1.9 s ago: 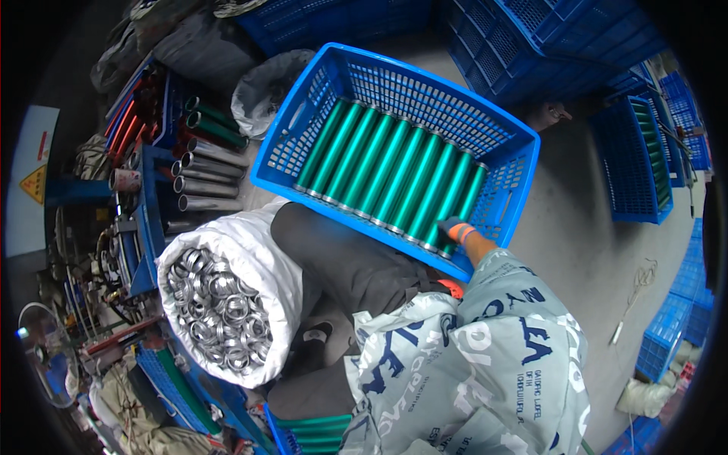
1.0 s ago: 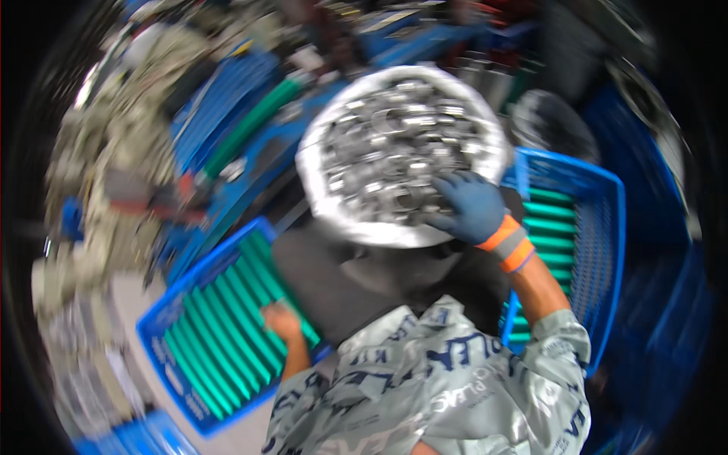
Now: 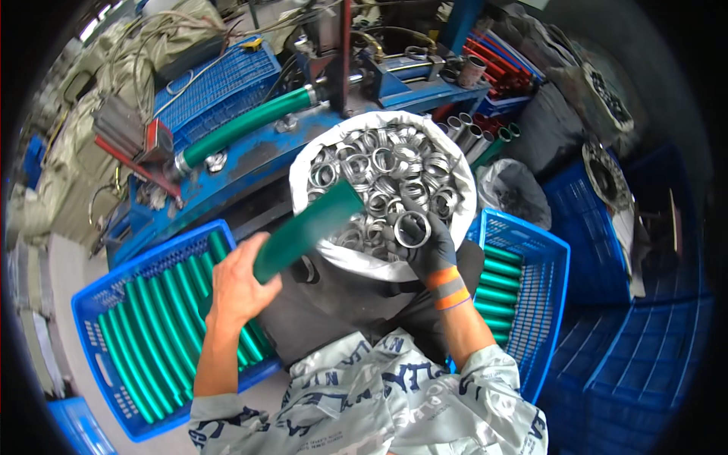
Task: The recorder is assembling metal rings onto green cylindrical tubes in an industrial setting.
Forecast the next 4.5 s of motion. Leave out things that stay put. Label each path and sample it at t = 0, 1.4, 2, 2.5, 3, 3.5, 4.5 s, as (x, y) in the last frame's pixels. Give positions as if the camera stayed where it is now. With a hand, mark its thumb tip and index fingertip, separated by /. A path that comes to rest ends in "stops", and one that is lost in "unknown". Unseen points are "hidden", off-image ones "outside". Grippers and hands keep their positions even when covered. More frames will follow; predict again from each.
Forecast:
green metal tube: (290, 242) (318, 273) (255, 266) (292, 258) (288, 263) (283, 258) (289, 264)
silver metal ring: (412, 230) (409, 237) (131, 218) (184, 264) (188, 270) (203, 269) (196, 278)
silver metal ring: hidden hidden (415, 219) (423, 226) (427, 238) (527, 198) hidden
left hand: (277, 273)/(268, 234) (309, 292)/(312, 254) (249, 267)/(254, 238) (250, 260)/(262, 244) (241, 263)/(256, 247) (245, 259)/(268, 242) (253, 266)/(267, 251)
right hand: (429, 220)/(414, 201) (414, 243)/(421, 195) (431, 229)/(431, 225) (454, 216)/(421, 214) (452, 219)/(425, 221) (541, 199)/(534, 185) (414, 227)/(418, 195)

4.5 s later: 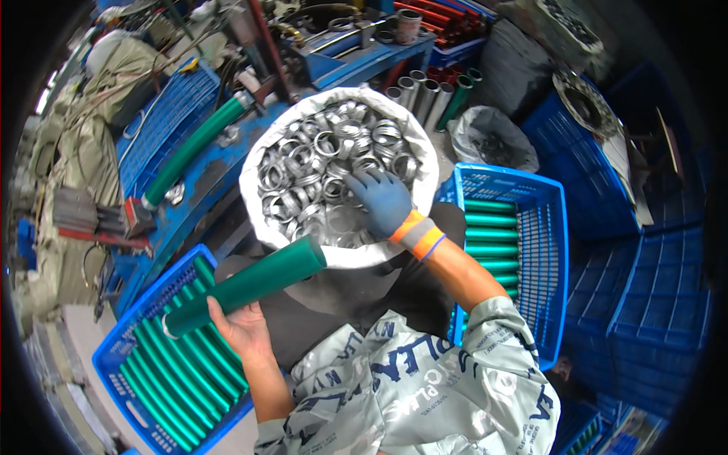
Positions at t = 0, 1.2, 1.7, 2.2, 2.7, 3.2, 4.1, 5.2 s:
green metal tube: (191, 147) (191, 147) (191, 147) (191, 147) (191, 147) (191, 147) (196, 48) (556, 262)
green metal tube: (242, 288) (245, 287) (251, 285) (243, 289) (231, 291) (210, 274) (183, 227) (167, 164)
silver metal ring: (167, 328) (173, 324) (174, 324) (161, 333) (165, 340) (177, 333) (144, 283) hidden
silver metal ring: hidden (361, 212) (340, 241) (335, 241) (310, 240) (271, 213) hidden hidden
left hand: (209, 301)/(221, 281) (211, 301)/(223, 283) (220, 298)/(228, 280) (218, 302)/(223, 283) (210, 305)/(219, 282) (194, 301)/(210, 278) (188, 232)/(194, 224) (168, 159)/(183, 163)
right hand: (355, 211)/(349, 178) (352, 209)/(340, 195) (346, 216)/(319, 212) (317, 272)/(325, 203) (300, 269)/(306, 192) (306, 214)/(308, 175) (223, 96)/(226, 65) (529, 284)/(537, 277)

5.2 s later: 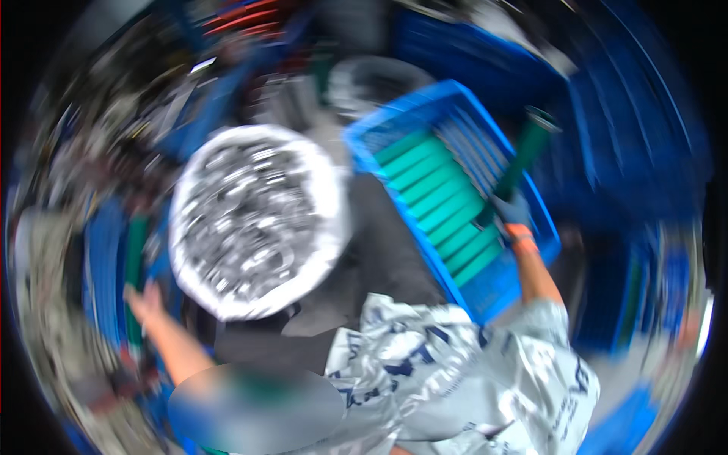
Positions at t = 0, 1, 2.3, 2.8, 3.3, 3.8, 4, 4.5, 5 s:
green metal tube: (515, 168) (495, 274) (500, 267) (500, 267) (500, 267) hidden hidden hidden hidden
green metal tube: (135, 279) (149, 251) stops
green metal tube: hidden hidden hidden hidden hidden hidden hidden (257, 381) (222, 372)
left hand: (134, 273)/(148, 268) (232, 366)/(231, 376) (270, 376)/(267, 380) (275, 384)/(271, 385) (275, 385)/(274, 391) (267, 411)/(258, 422) (281, 383)/(269, 398) (260, 365)/(252, 374) (247, 368)/(233, 379)
right hand: (501, 201)/(506, 191) (466, 290)/(467, 290) (462, 285)/(475, 271) (446, 252)/(445, 234) (422, 217)/(421, 195) (406, 124)/(411, 107) (335, 157)/(323, 132) (295, 248)/(279, 238) (303, 227)/(307, 225)

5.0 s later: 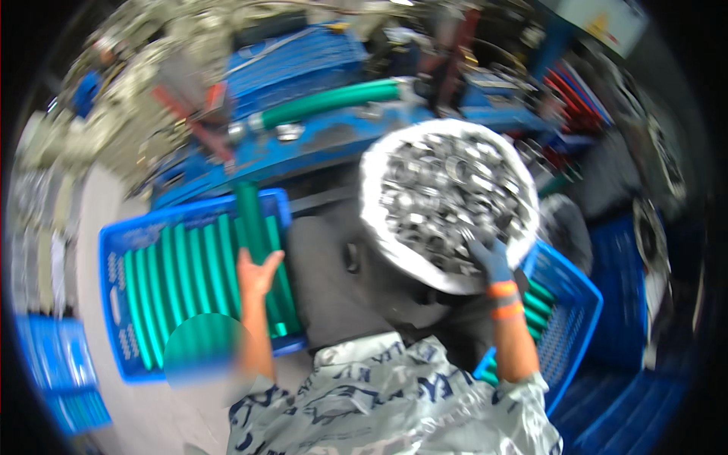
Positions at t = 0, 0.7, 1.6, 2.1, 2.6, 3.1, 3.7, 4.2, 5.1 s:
green metal tube: (330, 100) (330, 100) (330, 100) (330, 100) (330, 100) (330, 100) (330, 100) (332, 89) (618, 236)
green metal tube: (255, 233) (352, 274) (318, 226) (320, 261) (337, 238) (329, 248) (288, 232) (289, 217) (314, 107)
silver metal ring: (256, 122) (256, 122) (256, 122) (256, 122) (256, 122) (256, 122) (256, 122) (259, 108) (547, 300)
silver metal ring: (405, 90) (405, 90) (405, 90) (405, 90) (405, 90) (405, 90) (405, 90) (410, 72) (662, 166)
silver metal ring: hidden (483, 255) (280, 115) (215, 217) (245, 262) (222, 265) (211, 262) (222, 192) (243, 123)
silver metal ring: hidden hidden hidden hidden (483, 247) (472, 247) (404, 183) (365, 149) (401, 71)
left hand: (279, 257)/(253, 248) (351, 292)/(361, 256) (348, 276)/(335, 228) (280, 248)/(313, 236) (296, 245)/(317, 227) (302, 252)/(314, 233) (251, 242)/(271, 226) (248, 227)/(262, 213) (308, 97)/(311, 104)
right hand: (468, 240)/(466, 240) (441, 268)/(452, 220) (432, 212)/(429, 196) (466, 227)/(453, 221) (463, 263)/(472, 212) (458, 249)/(451, 218) (429, 145)/(418, 129) (369, 87)/(364, 65) (588, 278)/(590, 264)

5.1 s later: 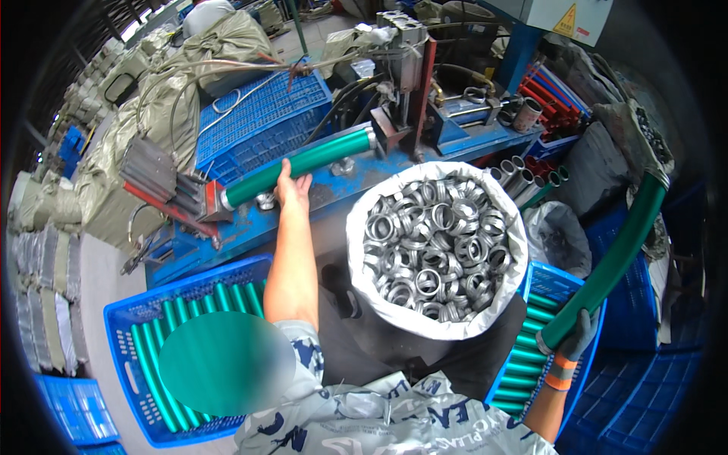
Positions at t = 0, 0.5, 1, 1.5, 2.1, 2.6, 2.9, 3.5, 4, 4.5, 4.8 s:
green metal tube: (615, 262) (561, 344) (546, 307) (571, 320) hidden hidden hidden hidden hidden hidden hidden
green metal tube: (296, 165) (312, 156) stops
green metal tube: hidden hidden hidden hidden hidden (193, 361) (203, 329) (358, 339) (362, 342) (368, 338) (291, 338)
silver metal ring: (544, 344) (509, 371) (513, 298) hidden hidden hidden hidden hidden hidden hidden hidden
silver metal ring: (657, 176) (603, 318) (580, 314) hidden hidden hidden hidden hidden hidden hidden hidden
silver metal ring: hidden hidden hidden hidden hidden hidden hidden (449, 305) (448, 311) (430, 298) (254, 278)
left hand: (287, 160)/(292, 164) (263, 156)/(276, 169) (280, 227)/(270, 226) (293, 323)/(285, 327) (258, 350)/(232, 348) (208, 361)/(185, 370) (215, 355)/(195, 354) (335, 362)/(335, 331) (341, 364)/(341, 333) (348, 366)/(342, 339) (318, 376)/(302, 339)
right hand: (587, 312)/(589, 294) (534, 356)/(539, 358) (534, 298)/(523, 308) (568, 315)/(564, 321) (479, 261)/(489, 240) (485, 266)/(487, 259) (475, 277)/(490, 252) (470, 301)/(438, 272) (433, 326)/(446, 275) (473, 228)/(479, 204) (464, 235)/(464, 226)

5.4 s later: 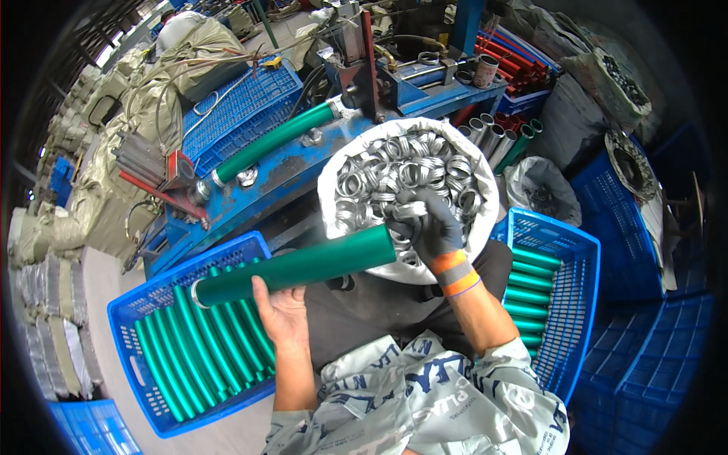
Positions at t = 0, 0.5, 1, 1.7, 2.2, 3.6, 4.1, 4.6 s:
green metal tube: (273, 139) (273, 139) (273, 139) (273, 139) (280, 136) (580, 289) (527, 274) hidden
green metal tube: (296, 268) (294, 269) (271, 257) (254, 259) (251, 251) (259, 147) (245, 141) (245, 141)
silver metal ring: (336, 108) (336, 108) (336, 108) (336, 108) (337, 103) (628, 269) (569, 277) hidden
silver metal ring: (198, 295) (198, 308) (192, 304) (174, 301) (172, 297) hidden hidden hidden
silver metal ring: (409, 210) (388, 227) (340, 205) (306, 195) (302, 189) hidden hidden hidden
left hand: (251, 282)/(269, 261) (261, 281)/(276, 261) (234, 274)/(248, 255) (220, 268)/(230, 250) (217, 261)/(228, 248) (274, 142)/(291, 145) (239, 215)/(239, 218) (240, 329)/(224, 341)
right hand: (436, 200)/(411, 186) (375, 246)/(384, 191) (349, 197)/(347, 141) (296, 195)/(295, 151) (313, 125)/(305, 103) (551, 296)/(556, 295) (510, 268)/(501, 275) (538, 228)/(538, 223)

